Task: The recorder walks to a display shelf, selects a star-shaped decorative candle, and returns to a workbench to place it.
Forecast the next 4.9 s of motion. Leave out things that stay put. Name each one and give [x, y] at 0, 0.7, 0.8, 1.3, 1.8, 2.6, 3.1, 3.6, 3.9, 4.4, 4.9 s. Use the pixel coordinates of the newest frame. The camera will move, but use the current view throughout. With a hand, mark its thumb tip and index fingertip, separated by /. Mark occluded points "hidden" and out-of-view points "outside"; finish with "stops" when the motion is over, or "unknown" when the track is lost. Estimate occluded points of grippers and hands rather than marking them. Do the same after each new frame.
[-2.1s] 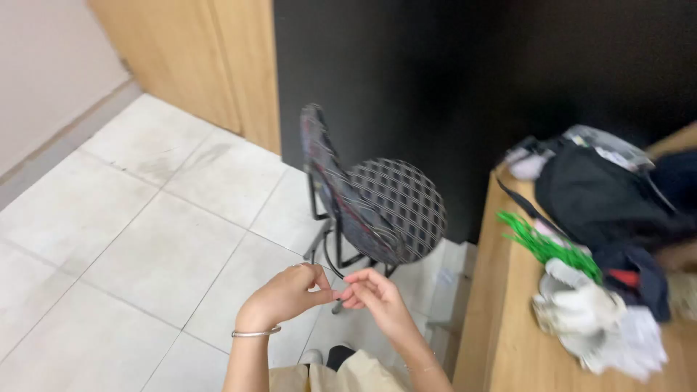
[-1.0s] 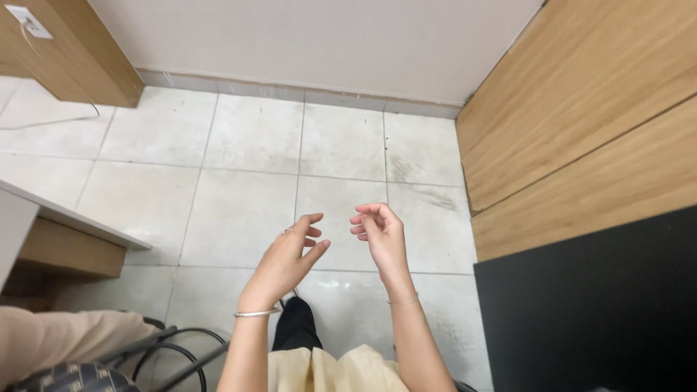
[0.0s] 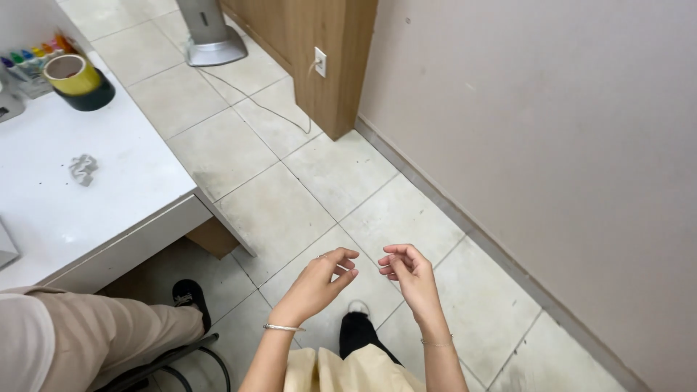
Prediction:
left hand: [356, 271]/[356, 257] [285, 146]/[275, 135] [266, 122]/[255, 111] [190, 24]/[183, 20] outside outside outside outside outside outside outside
right hand: [392, 255]/[384, 250] [327, 122]/[320, 125] [313, 100]/[307, 103] [235, 30]/[232, 33] outside outside outside outside outside outside outside

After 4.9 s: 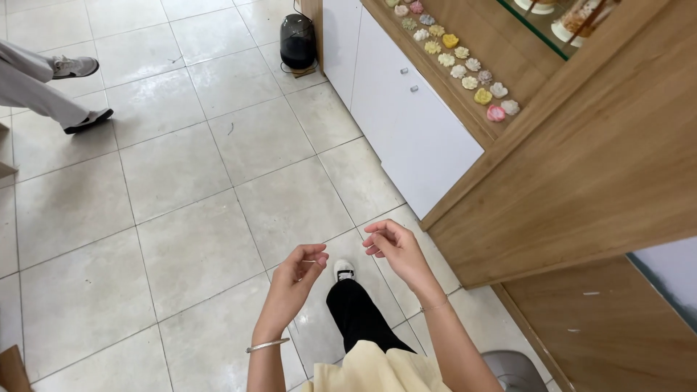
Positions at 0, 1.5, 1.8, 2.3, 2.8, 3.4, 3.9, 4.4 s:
left hand: [322, 259]/[324, 249] outside outside outside outside outside outside outside
right hand: [375, 234]/[365, 233] outside outside outside outside outside outside outside

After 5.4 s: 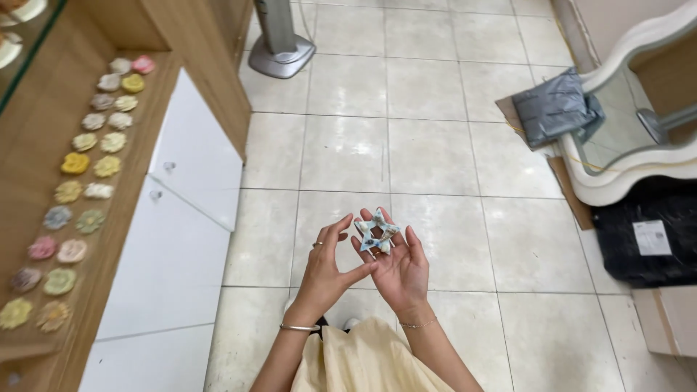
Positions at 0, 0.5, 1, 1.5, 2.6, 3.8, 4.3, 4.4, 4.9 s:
light blue star-shaped candle: [377, 233] [378, 124] [367, 28] outside outside outside outside outside outside
left hand: [376, 268]/[350, 215] [377, 141]/[367, 105] [365, 39]/[360, 13] outside outside outside outside outside outside
right hand: [409, 228]/[379, 209] [406, 124]/[383, 111] [393, 30]/[374, 21] outside outside outside outside outside outside

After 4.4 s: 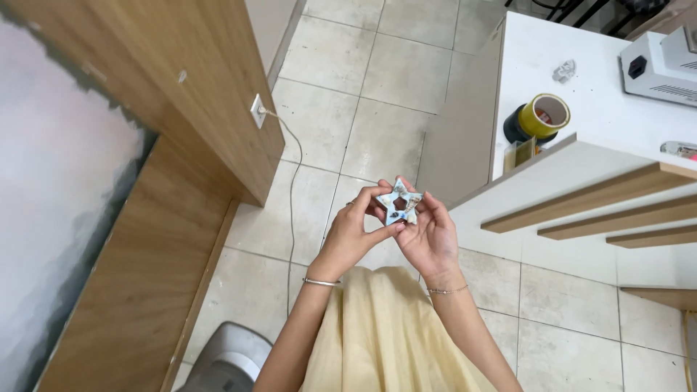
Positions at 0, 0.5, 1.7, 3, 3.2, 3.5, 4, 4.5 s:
light blue star-shaped candle: [400, 204] [409, 61] outside outside outside outside outside outside
left hand: [401, 227]/[388, 189] [411, 81]/[400, 56] outside outside outside outside outside outside
right hand: [426, 193]/[398, 176] [431, 57]/[406, 48] outside outside outside outside outside outside

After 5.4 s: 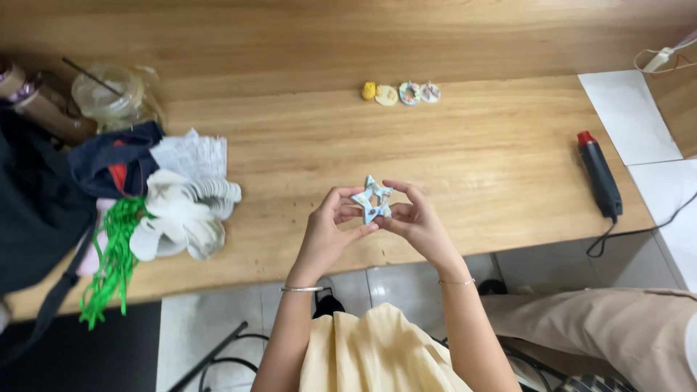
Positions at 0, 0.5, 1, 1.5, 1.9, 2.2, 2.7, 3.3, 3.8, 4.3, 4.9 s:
light blue star-shaped candle: [372, 200] [355, 143] [351, 113] [342, 101] [342, 99] [345, 97] [344, 91] [344, 91] [344, 91] hidden hidden
left hand: [375, 226]/[364, 192] [346, 189]/[333, 157] [331, 210]/[320, 197] [323, 233]/[311, 223] [329, 228]/[318, 218] [331, 226]/[321, 217] [335, 225]/[325, 216] [335, 232]/[322, 224] [294, 231]/[283, 222] outside outside
right hand: [381, 219]/[384, 181] [360, 171]/[367, 150] [353, 130]/[361, 115] [341, 116]/[352, 103] [345, 122]/[355, 112] [345, 123]/[344, 111] [342, 124]/[342, 110] [343, 134]/[341, 121] [309, 205]/[297, 205] outside outside

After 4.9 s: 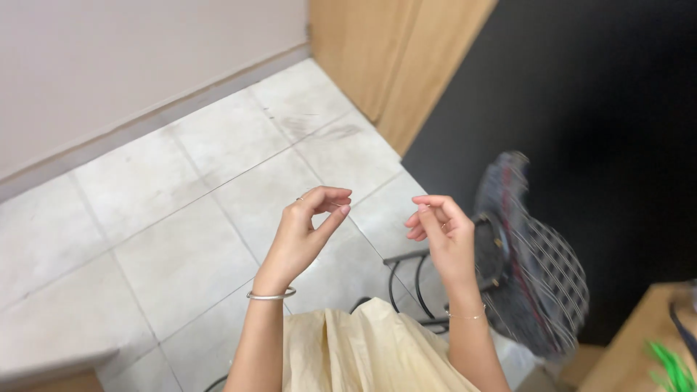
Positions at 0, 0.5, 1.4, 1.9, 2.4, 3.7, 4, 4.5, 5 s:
left hand: [348, 209]/[348, 195] [223, 135]/[213, 122] outside outside outside outside unknown
right hand: [422, 206]/[414, 202] [283, 106]/[277, 105] outside outside outside outside outside unknown

